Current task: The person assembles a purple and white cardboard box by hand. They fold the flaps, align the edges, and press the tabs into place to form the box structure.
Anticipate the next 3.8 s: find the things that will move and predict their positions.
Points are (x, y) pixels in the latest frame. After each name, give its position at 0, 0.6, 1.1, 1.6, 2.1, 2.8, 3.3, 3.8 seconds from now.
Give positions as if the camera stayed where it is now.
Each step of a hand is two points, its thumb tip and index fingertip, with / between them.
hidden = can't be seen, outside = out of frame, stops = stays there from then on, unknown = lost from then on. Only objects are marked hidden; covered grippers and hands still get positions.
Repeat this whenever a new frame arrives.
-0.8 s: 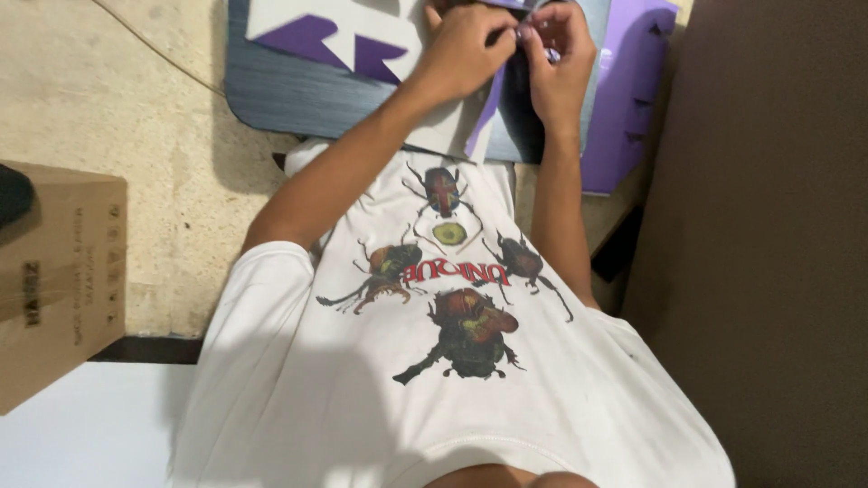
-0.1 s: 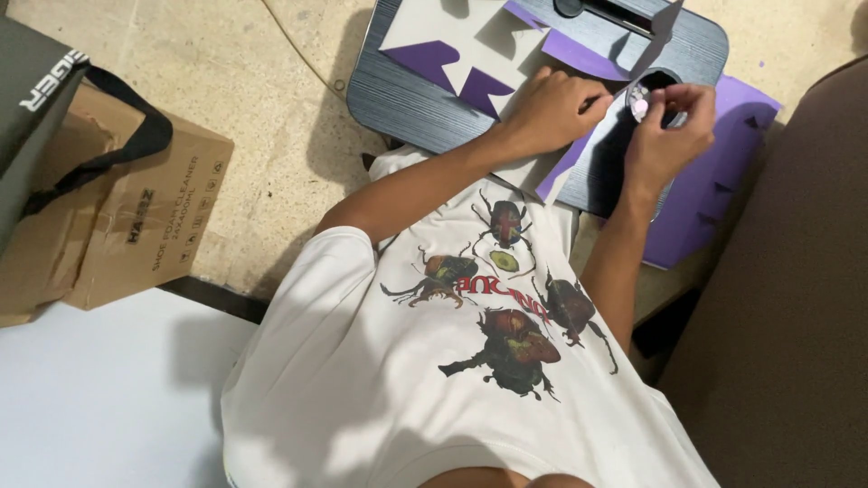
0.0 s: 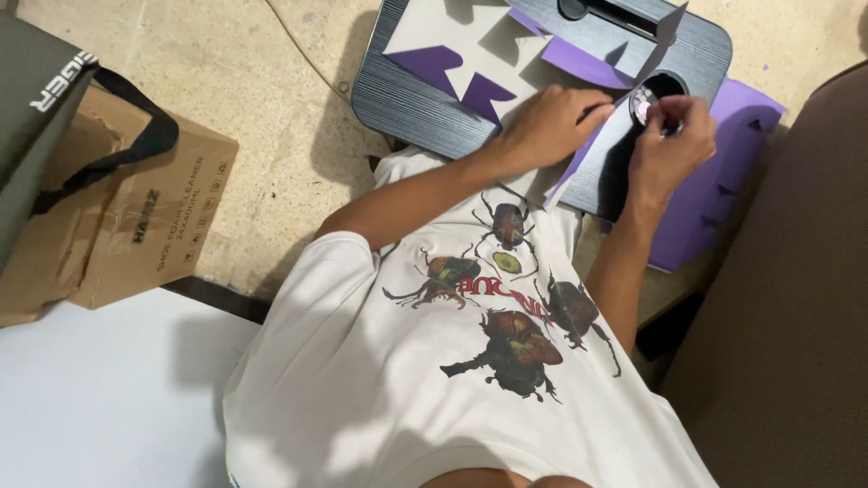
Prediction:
purple and white cardboard box blank: (515, 77) (507, 83) (512, 86) (515, 90) (588, 82) (613, 126) (596, 126) (600, 120)
left hand: (610, 108)/(610, 120) (603, 106)/(602, 102) (600, 134)/(607, 108) (602, 140)/(608, 107) (617, 130)/(662, 109) (530, 171)/(562, 175) (544, 139)/(554, 106) (546, 144)/(555, 115)
right hand: (660, 109)/(661, 109) (593, 132)/(595, 130) (603, 134)/(602, 141) (641, 110)/(639, 123) (726, 116)/(709, 140) (665, 127)/(672, 128) (664, 174)/(667, 157) (697, 115)/(713, 132)

